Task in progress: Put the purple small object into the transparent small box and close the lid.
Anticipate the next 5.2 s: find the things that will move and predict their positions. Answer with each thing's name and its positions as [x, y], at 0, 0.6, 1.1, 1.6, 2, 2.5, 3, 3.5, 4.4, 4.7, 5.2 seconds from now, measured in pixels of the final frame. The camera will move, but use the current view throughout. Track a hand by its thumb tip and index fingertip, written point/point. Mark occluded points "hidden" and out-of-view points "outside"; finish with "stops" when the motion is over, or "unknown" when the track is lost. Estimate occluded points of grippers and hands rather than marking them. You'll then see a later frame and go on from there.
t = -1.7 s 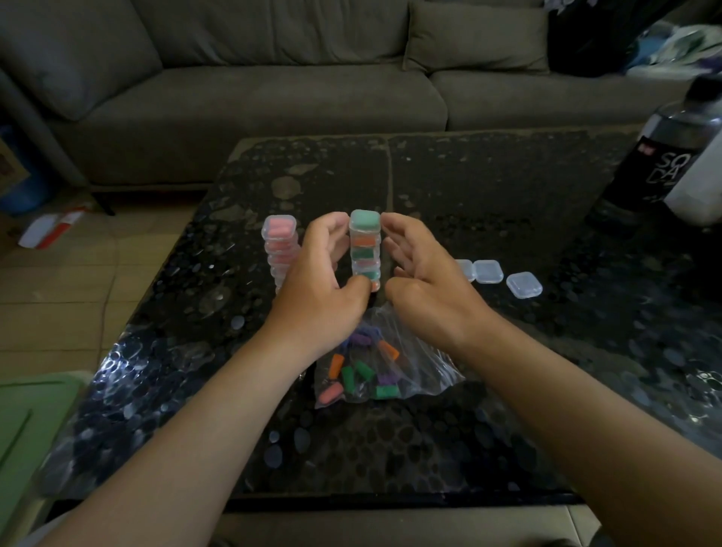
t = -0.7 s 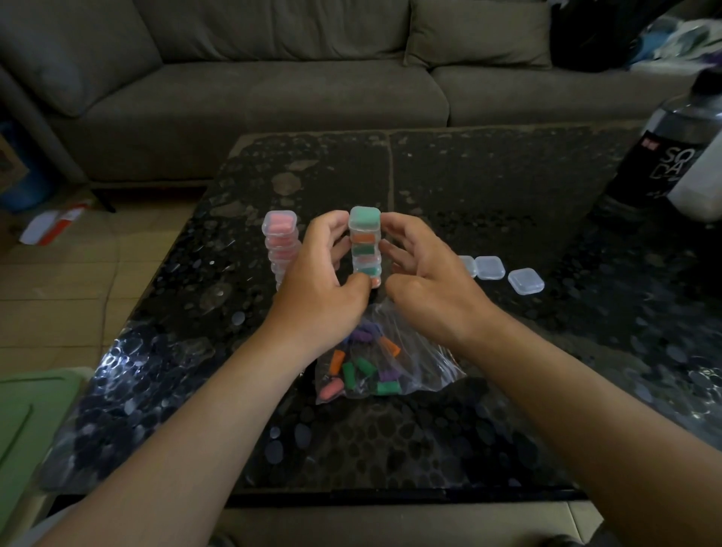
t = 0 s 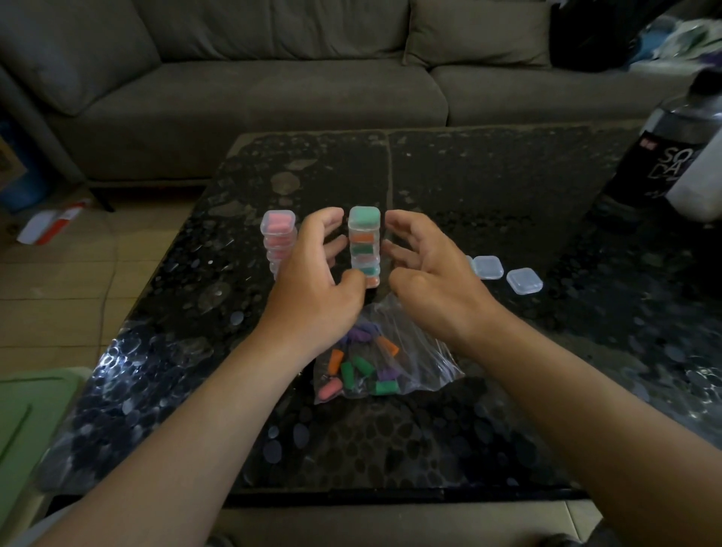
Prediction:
small clear hinged box: hidden [420, 282] [421, 289] [428, 293] [432, 294] [432, 294] [432, 270] [431, 273] [400, 279] [389, 290] [342, 309]
left hand: [357, 269]/[345, 208] [431, 289]/[432, 262] [430, 299]/[431, 262] [424, 285]/[424, 262] [411, 278]/[415, 257] [409, 273]/[408, 252] [426, 283]/[432, 263] [427, 281]/[432, 266] [402, 272]/[393, 239] [388, 282]/[383, 253] [346, 306]/[336, 272]
right hand: [388, 276]/[380, 212] [486, 278]/[473, 265] [474, 293]/[461, 269] [451, 308]/[432, 292] [455, 307]/[438, 284] [452, 300]/[437, 277] [431, 281]/[444, 259] [426, 288]/[435, 252] [407, 315]/[409, 285] [393, 321]/[400, 299] [425, 344]/[416, 338]

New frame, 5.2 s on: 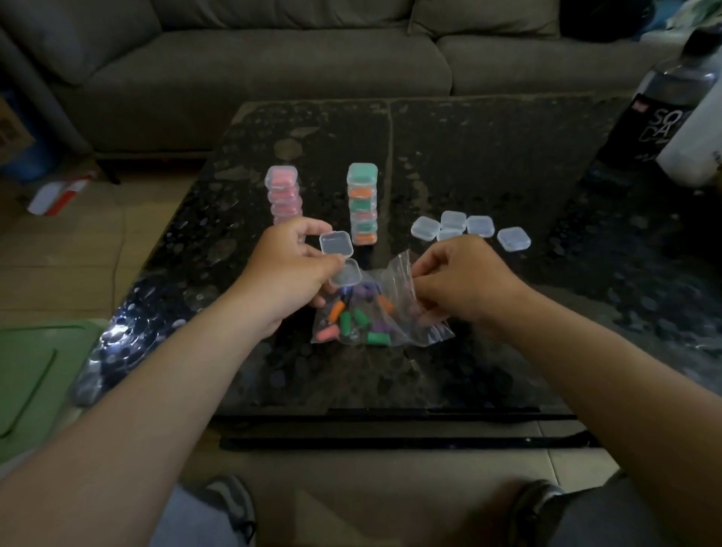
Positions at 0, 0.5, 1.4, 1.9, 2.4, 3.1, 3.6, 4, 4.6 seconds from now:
small clear hinged box: [341, 258] [345, 274] [344, 269] [346, 270] [345, 269] [342, 264] [375, 266] [372, 260] [363, 270]
purple foam earplug: hidden hidden hidden hidden hidden [421, 285] [401, 260] [370, 276] [369, 278]
clear zip bag of colorful earplugs: [380, 309] [373, 313] [366, 312] [360, 317] [360, 312] [376, 308] [379, 324] stops
left hand: [344, 255]/[335, 224] [345, 274]/[338, 245] [344, 267]/[338, 247] [344, 269]/[338, 249] [344, 273]/[338, 248] [346, 272]/[339, 237] [367, 262]/[375, 221] [365, 270]/[376, 223] [368, 279]/[366, 232]
right hand: [417, 290]/[408, 284] [385, 292]/[382, 303] [364, 285]/[362, 291] [355, 287]/[363, 290] [372, 317]/[375, 272] [420, 281]/[412, 284] [406, 264]/[398, 256] [376, 278]/[370, 271] [382, 272]/[365, 268]

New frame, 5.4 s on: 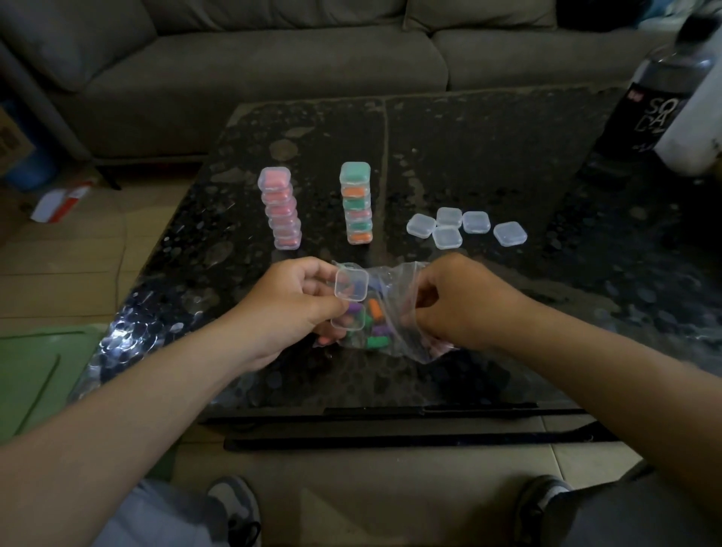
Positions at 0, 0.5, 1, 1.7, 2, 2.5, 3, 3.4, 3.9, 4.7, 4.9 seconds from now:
small clear hinged box: [350, 298] [353, 299] [355, 298] [353, 295] [353, 295] [357, 284] [360, 269] [362, 273] [361, 272] [371, 279] [371, 280]
purple foam earplug: [354, 307] [358, 307] [360, 307] [357, 304] [357, 305] [363, 293] [366, 279] [364, 284] [365, 281] [371, 276] [371, 277]
clear zip bag of colorful earplugs: [386, 314] [382, 318] [377, 320] [378, 308] [385, 312] [376, 325] stops
left hand: [348, 307]/[350, 289] [358, 307]/[354, 290] [359, 308]/[355, 291] [358, 306]/[353, 289] [359, 306]/[353, 289] [365, 292]/[356, 274] [361, 278]/[363, 264] [362, 286]/[363, 267] [363, 283]/[364, 265] [357, 297]/[369, 273] [359, 294]/[371, 273]
right hand: [406, 316]/[407, 319] [386, 328]/[408, 333] [385, 329]/[388, 329] [400, 296]/[413, 306] [413, 272]/[427, 285] [390, 269]/[390, 264] [370, 295]/[370, 287] [367, 302]/[360, 290] [372, 305]/[367, 227] [373, 289]/[367, 268] [371, 290]/[365, 271]

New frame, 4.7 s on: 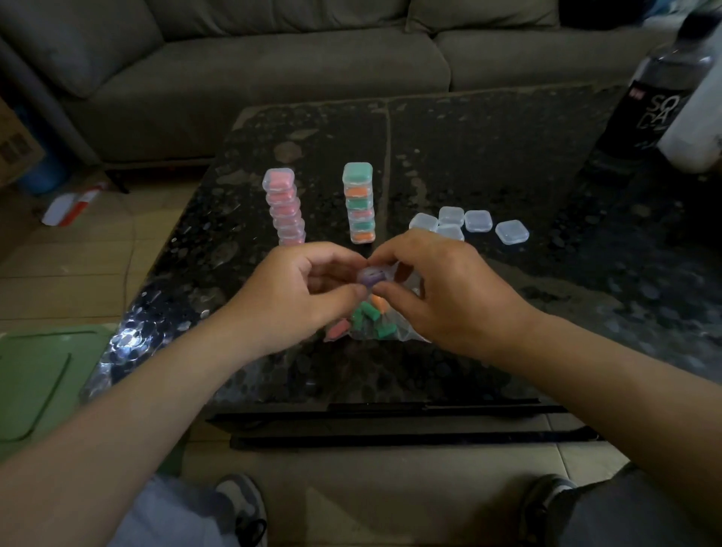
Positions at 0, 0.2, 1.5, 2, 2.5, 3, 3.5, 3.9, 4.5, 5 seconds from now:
small clear hinged box: [373, 276] [373, 277] [369, 285] [365, 287] [366, 288] [351, 222] [271, 156] [263, 155] [270, 162] [269, 163]
purple foam earplug: [373, 274] [373, 275] [369, 283] [365, 285] [366, 286] [351, 220] [269, 152] [261, 151] [268, 159] [268, 160]
purple foam earplug: [373, 280] [373, 281] [369, 289] [365, 291] [366, 291] [351, 226] [270, 160] [263, 159] [270, 166] [269, 167]
left hand: [360, 294]/[371, 270] [362, 291]/[373, 270] [354, 295]/[370, 281] [355, 297]/[368, 285] [355, 296]/[370, 285] [323, 243]/[330, 209] [262, 187]/[250, 153] [255, 192]/[245, 151] [259, 199]/[253, 160] [254, 199]/[246, 162]
right hand: [375, 286]/[369, 266] [373, 287]/[367, 268] [369, 296]/[368, 281] [367, 296]/[366, 283] [367, 297]/[366, 282] [352, 231]/[352, 207] [300, 209]/[284, 160] [280, 214]/[273, 167] [300, 236]/[285, 172] [302, 236]/[286, 176]

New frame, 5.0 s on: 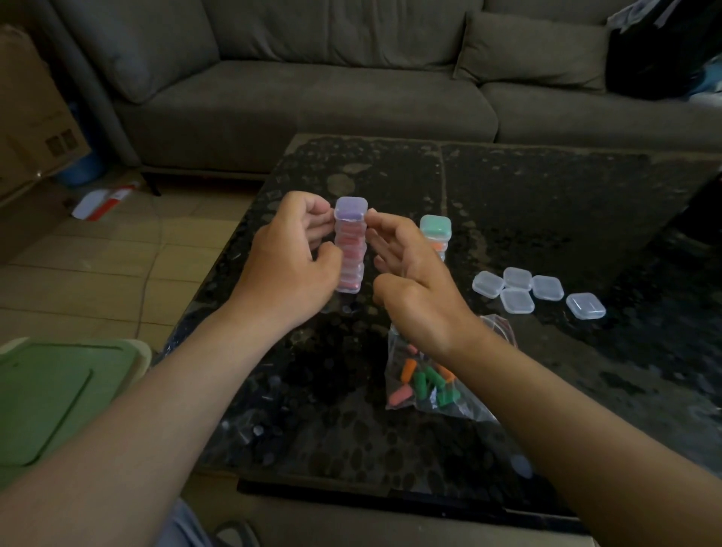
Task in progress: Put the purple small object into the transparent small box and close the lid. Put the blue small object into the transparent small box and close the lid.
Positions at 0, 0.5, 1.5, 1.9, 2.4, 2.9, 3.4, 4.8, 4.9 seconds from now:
small clear hinged box: [517, 300] [517, 300] [515, 303] [511, 282] [503, 302] [483, 305] [479, 306] [408, 323] [407, 325]
clear zip bag of colorful earplugs: [434, 378] [434, 378] [434, 378] [434, 378] [434, 378] [434, 378] [434, 378] [455, 369] [452, 366]
left hand: [328, 243]/[329, 205] [344, 231]/[349, 217] [461, 323]/[466, 307] [452, 307]/[462, 295] [502, 318]/[515, 279] [485, 314]/[481, 300] [457, 292]/[471, 285] [412, 330]/[422, 296] [407, 332]/[421, 300]
right hand: [377, 291]/[363, 223] [431, 267]/[400, 257] [507, 303]/[514, 289] [502, 283]/[511, 257] [500, 308]/[510, 283] [489, 306]/[487, 281] [482, 318]/[472, 279] [471, 347]/[475, 366] [465, 344]/[462, 362]

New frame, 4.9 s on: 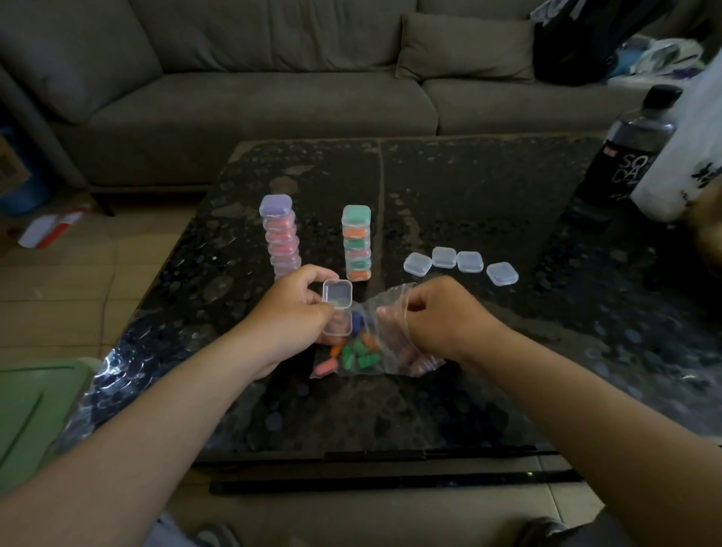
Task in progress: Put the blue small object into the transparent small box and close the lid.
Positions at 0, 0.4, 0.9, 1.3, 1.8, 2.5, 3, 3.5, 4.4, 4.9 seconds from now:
small clear hinged box: [337, 307] [340, 309] [342, 308] [343, 308] [342, 309] [340, 311] [346, 293] [371, 300] [372, 303] [348, 298]
blue foam earplug: hidden hidden hidden hidden hidden [397, 311] [425, 281] [381, 303] [362, 305] [353, 306]
left hand: [339, 313]/[347, 283] [342, 314]/[348, 284] [338, 307]/[352, 283] [337, 307]/[353, 285] [338, 305]/[352, 281] [336, 307]/[352, 287] [336, 295]/[350, 260] [364, 299]/[372, 261] [382, 313]/[385, 284] [351, 311]/[351, 286]
right hand: [392, 318]/[389, 334] [382, 313]/[370, 308] [371, 314]/[370, 303] [372, 312]/[372, 305] [378, 312]/[376, 308] [410, 306]/[408, 312] [428, 275]/[420, 272] [387, 304]/[367, 277] [382, 319]/[366, 299] [427, 276]/[421, 273]

